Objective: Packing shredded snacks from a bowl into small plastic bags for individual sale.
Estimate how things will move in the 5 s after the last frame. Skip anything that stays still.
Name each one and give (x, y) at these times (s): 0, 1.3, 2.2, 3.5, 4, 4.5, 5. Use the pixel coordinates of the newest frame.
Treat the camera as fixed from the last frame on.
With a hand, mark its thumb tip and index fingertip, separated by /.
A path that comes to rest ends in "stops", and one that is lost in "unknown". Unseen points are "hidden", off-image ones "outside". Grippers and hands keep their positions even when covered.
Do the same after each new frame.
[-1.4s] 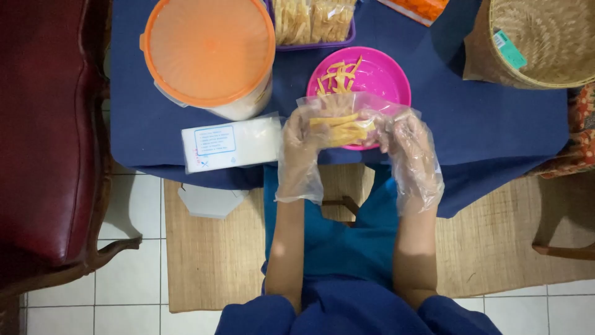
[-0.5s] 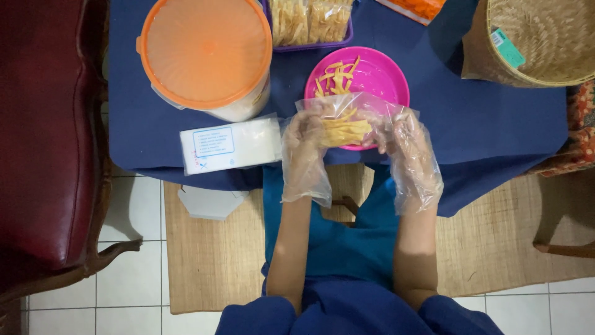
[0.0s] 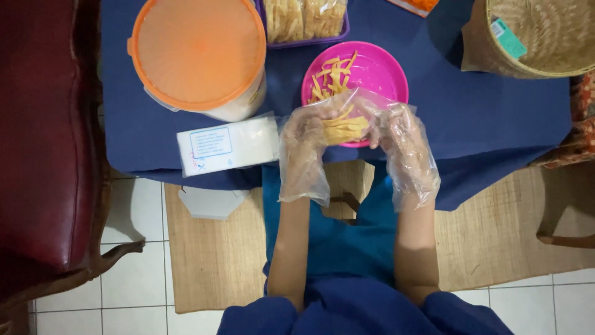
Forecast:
clear plastic bag of snack strips: (345, 121) (285, 87) (287, 96) (323, 107) (361, 126) (362, 123) (359, 120)
yellow snack strip: hidden hidden hidden (424, 84) (427, 126) (392, 119) (380, 114)
left hand: (329, 119)/(324, 111) (264, 113)/(261, 104) (269, 120)/(257, 105) (303, 130)/(289, 107) (333, 140)/(329, 119) (344, 140)/(341, 113) (342, 137)/(337, 116)
right hand: (390, 123)/(378, 126) (357, 94)/(354, 88) (345, 98)/(343, 92) (435, 108)/(449, 102) (451, 144)/(457, 141) (418, 129)/(425, 127) (397, 125)/(410, 124)

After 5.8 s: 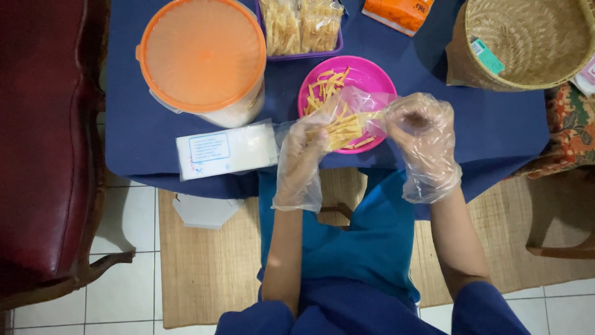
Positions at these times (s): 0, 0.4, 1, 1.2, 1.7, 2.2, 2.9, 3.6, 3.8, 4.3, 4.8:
left hand: (332, 133)/(330, 122) (340, 137)/(331, 119) (354, 142)/(337, 112) (357, 145)/(339, 114) (348, 140)/(333, 112) (339, 135)/(321, 110) (351, 147)/(333, 113) (338, 135)/(333, 118) (338, 132)/(332, 116) (343, 136)/(337, 119) (341, 126)/(343, 120)
right hand: (375, 121)/(386, 122) (373, 121)/(377, 115) (365, 125)/(374, 112) (368, 119)/(376, 113) (359, 135)/(363, 112) (367, 127)/(374, 117) (358, 135)/(374, 115) (375, 125)/(386, 117) (369, 130)/(382, 122) (368, 133)/(378, 135) (372, 131)/(383, 134)

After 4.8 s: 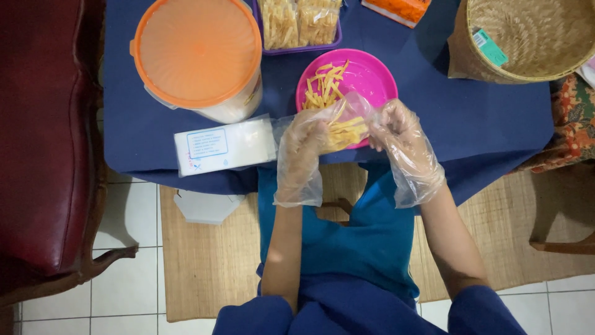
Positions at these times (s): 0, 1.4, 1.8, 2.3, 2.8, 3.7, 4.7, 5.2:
clear plastic bag of snack strips: (343, 124) (341, 118) (350, 110) (336, 107) (291, 94) (319, 95) (350, 120) (346, 120)
yellow snack strip: hidden hidden hidden hidden hidden (415, 85) (364, 108) (348, 108)
left hand: (336, 122)/(338, 116) (308, 109)/(312, 106) (316, 106)/(313, 96) (312, 114)/(299, 99) (267, 115)/(250, 106) (290, 112)/(268, 94) (329, 135)/(327, 101) (325, 132)/(318, 102)
right hand: (369, 127)/(380, 129) (366, 115)/(387, 121) (381, 105)/(403, 110) (371, 119)/(379, 100) (395, 73)/(411, 61) (438, 87)/(455, 89) (398, 118)/(407, 110) (403, 131)/(386, 112)

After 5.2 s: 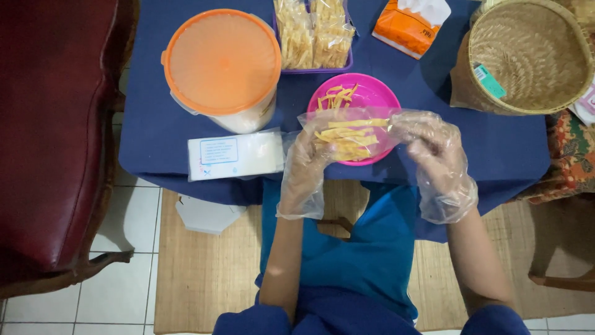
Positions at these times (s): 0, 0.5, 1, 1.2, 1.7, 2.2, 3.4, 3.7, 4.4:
clear plastic bag of snack strips: (356, 134) (352, 139) (357, 143) (357, 143) (362, 144) (362, 141) (362, 138) (364, 122) (305, 107)
yellow snack strip: (359, 123) (341, 129) hidden hidden hidden hidden hidden hidden hidden
left hand: (337, 143)/(331, 116) (324, 136)/(332, 116) (319, 134)/(323, 132) (321, 132)/(321, 131) (329, 138)/(326, 136) (328, 133)/(320, 119) (311, 130)/(322, 133) (315, 118)/(337, 107) (278, 122)/(281, 105)
right hand: (409, 147)/(394, 129) (389, 141)/(389, 142) (405, 140)/(402, 147) (396, 145)/(393, 150) (395, 148)/(399, 154) (406, 142)/(411, 148) (404, 140)/(406, 155) (420, 116)/(413, 130) (388, 74)/(388, 76)

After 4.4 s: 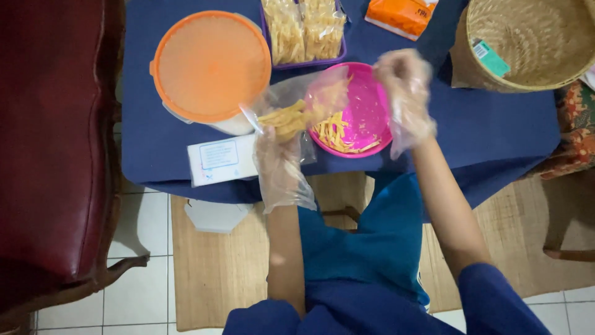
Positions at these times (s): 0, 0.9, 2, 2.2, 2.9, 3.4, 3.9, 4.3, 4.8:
clear plastic bag of snack strips: (297, 108) (301, 112) (322, 114) (321, 114) (328, 120) (328, 119) (329, 117) (332, 121) (332, 122)
yellow snack strip: hidden hidden (402, 77) (413, 89) (342, 117) hidden hidden hidden hidden
left hand: (271, 127)/(273, 107) (276, 128)/(276, 115) (290, 128)/(289, 114) (291, 128)/(288, 114) (311, 128)/(286, 117) (323, 131)/(300, 113) (324, 128)/(299, 114) (320, 126)/(302, 108) (311, 129)/(295, 112)
right hand: (381, 65)/(381, 67) (351, 106)/(349, 102) (427, 67)/(433, 77) (442, 85)/(455, 92) (358, 116)/(372, 125) (357, 111)/(355, 113) (365, 123)/(365, 139) (341, 149)/(337, 107) (358, 135)/(348, 123)

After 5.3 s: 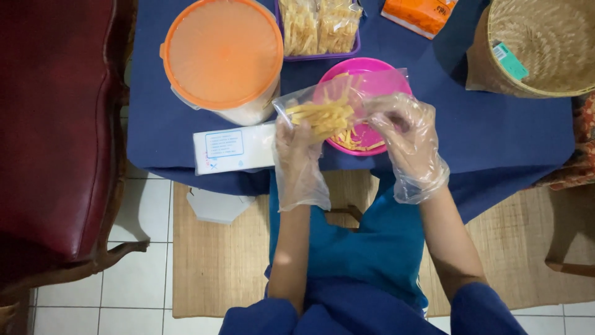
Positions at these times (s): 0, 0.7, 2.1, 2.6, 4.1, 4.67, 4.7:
clear plastic bag of snack strips: (335, 108) (293, 98) (288, 103) (302, 114) (321, 120) stops
yellow snack strip: hidden (374, 118) (371, 120) (380, 99) (347, 109) (341, 111) (340, 111)
left hand: (305, 121)/(290, 104) (272, 114)/(254, 117) (267, 119)/(265, 113) (278, 117)/(265, 113) (317, 118)/(291, 111) (315, 115)/(292, 110) (313, 115)/(290, 111)
right hand: (367, 114)/(365, 112) (383, 112)/(385, 104) (374, 125)/(377, 129) (378, 101)/(378, 99) (350, 110)/(364, 117) (348, 122)/(353, 123) (349, 122)/(354, 123)

